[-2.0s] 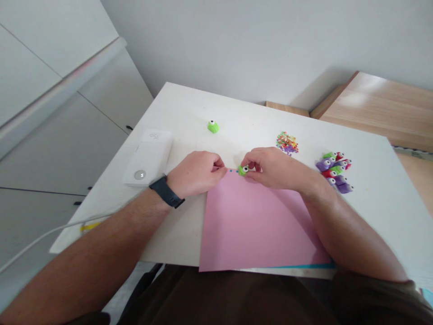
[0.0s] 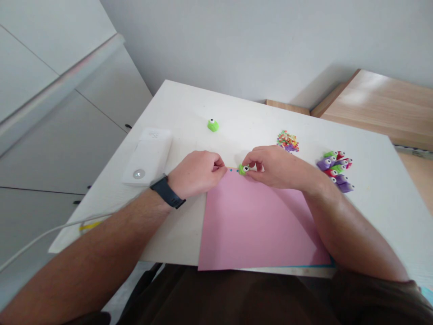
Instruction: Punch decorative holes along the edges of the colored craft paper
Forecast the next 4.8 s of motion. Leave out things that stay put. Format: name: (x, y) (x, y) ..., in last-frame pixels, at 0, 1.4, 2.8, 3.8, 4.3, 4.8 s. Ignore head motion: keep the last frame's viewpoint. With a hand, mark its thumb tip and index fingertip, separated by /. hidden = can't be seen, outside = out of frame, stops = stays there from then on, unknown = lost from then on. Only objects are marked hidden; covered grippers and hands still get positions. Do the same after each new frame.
green one-eyed craft punch: (244, 169) (244, 170) (251, 173) (253, 177) (250, 176) (250, 172)
left hand: (227, 168)/(222, 173) (241, 175)/(248, 166) (245, 182)/(244, 171) (244, 181)/(245, 171) (242, 179)/(246, 170) (238, 179)/(239, 163)
right hand: (250, 172)/(245, 169) (247, 167)/(254, 172) (246, 168)/(253, 174) (251, 168)/(252, 174) (248, 168)/(254, 174) (247, 166)/(256, 172)

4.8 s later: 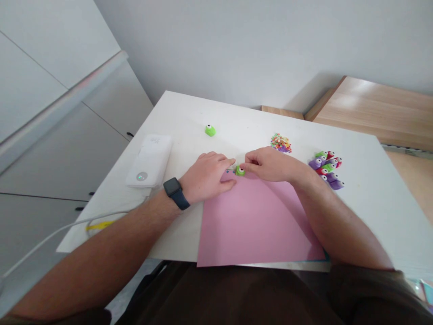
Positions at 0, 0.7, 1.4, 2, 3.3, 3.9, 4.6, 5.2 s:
green one-eyed craft punch: (241, 170) (239, 167) (245, 160) stops
left hand: (234, 180)/(235, 164) (232, 176)/(236, 169) (231, 177)/(237, 173) (231, 183)/(240, 173) (231, 182)/(235, 175) stops
right hand: (242, 167)/(251, 173) (244, 170)/(240, 168) (249, 162)/(244, 157) (243, 172)/(242, 171) stops

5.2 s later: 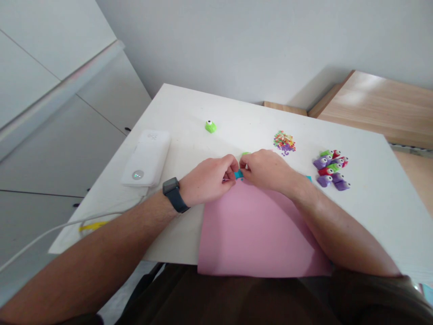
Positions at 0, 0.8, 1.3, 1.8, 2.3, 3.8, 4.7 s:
green one-eyed craft punch: (245, 155) (245, 155) (245, 155) (245, 155) (245, 155) (239, 161) (238, 161)
left hand: (232, 181)/(237, 174) (231, 181)/(237, 174) (232, 180)/(236, 174) (234, 179)/(236, 173) (234, 177)/(236, 172) (234, 168)/(230, 162) (234, 168)/(230, 162)
right hand: (244, 168)/(245, 169) (246, 169)/(244, 170) (249, 165)/(247, 167) (289, 141)/(288, 142) (271, 144)/(270, 145) (242, 160)/(240, 160) (241, 163)/(239, 161)

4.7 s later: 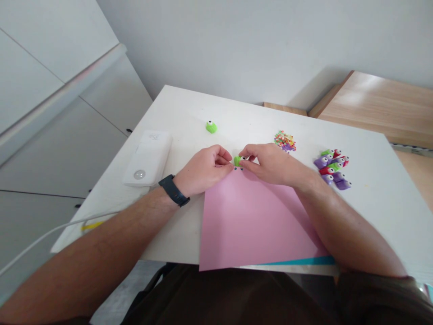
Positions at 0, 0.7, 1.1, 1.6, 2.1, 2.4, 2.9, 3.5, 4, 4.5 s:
green one-eyed craft punch: (238, 161) (237, 161) (237, 163) (237, 164) (239, 165) (240, 165) (249, 165) (248, 168) stops
pink craft paper sheet: (257, 218) (257, 217) (257, 217) (257, 217) (255, 220) (253, 221) (253, 217) (249, 221) (248, 222) (252, 221)
right hand: (241, 162)/(240, 161) (241, 162)/(239, 161) (240, 165)/(239, 164) (241, 166)/(240, 164) (239, 170)/(236, 167) (239, 171)/(236, 169) (249, 173)/(242, 168) (248, 179)/(243, 173) stops

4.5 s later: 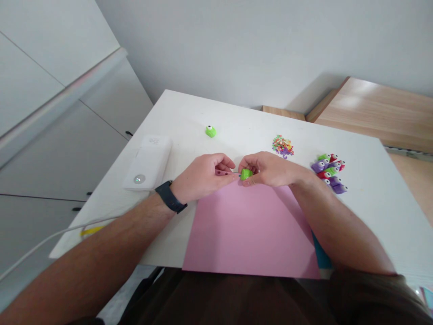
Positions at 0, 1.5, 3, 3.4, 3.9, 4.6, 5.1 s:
green one-eyed craft punch: (246, 174) (246, 173) (239, 175) (239, 176) (239, 175) (248, 166) (249, 166)
left hand: (237, 177)/(233, 169) (236, 175)/(233, 168) (242, 188)/(235, 172) (242, 187)/(235, 172) (245, 191)/(238, 168) (233, 178)/(233, 170) (234, 178)/(233, 177)
right hand: (244, 185)/(241, 177) (243, 184)/(240, 176) (242, 182)/(234, 179) (242, 183)/(234, 179) (242, 184)/(235, 179) (247, 175)/(240, 167) (249, 175)/(242, 167)

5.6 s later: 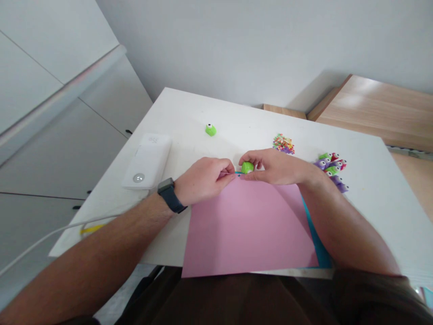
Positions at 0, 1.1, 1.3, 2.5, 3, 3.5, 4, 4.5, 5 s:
green one-eyed craft punch: (248, 167) (246, 171) (244, 172) (244, 173) (243, 174) (242, 175) (241, 176) (241, 172) (244, 170)
left hand: (235, 174)/(233, 176) (233, 173)/(232, 175) (232, 173)/(232, 175) (233, 174)/(232, 176) (248, 192)/(240, 168) (247, 190)/(239, 172) (245, 189)/(239, 172) (248, 187)/(240, 167) (236, 178)/(234, 169)
right hand: (246, 177)/(240, 168) (245, 181)/(238, 173) (244, 182)/(237, 175) (243, 184)/(240, 177) (243, 183)/(239, 178) (246, 182)/(236, 179) (243, 183)/(235, 180) (244, 179)/(237, 176) (245, 179)/(238, 172)

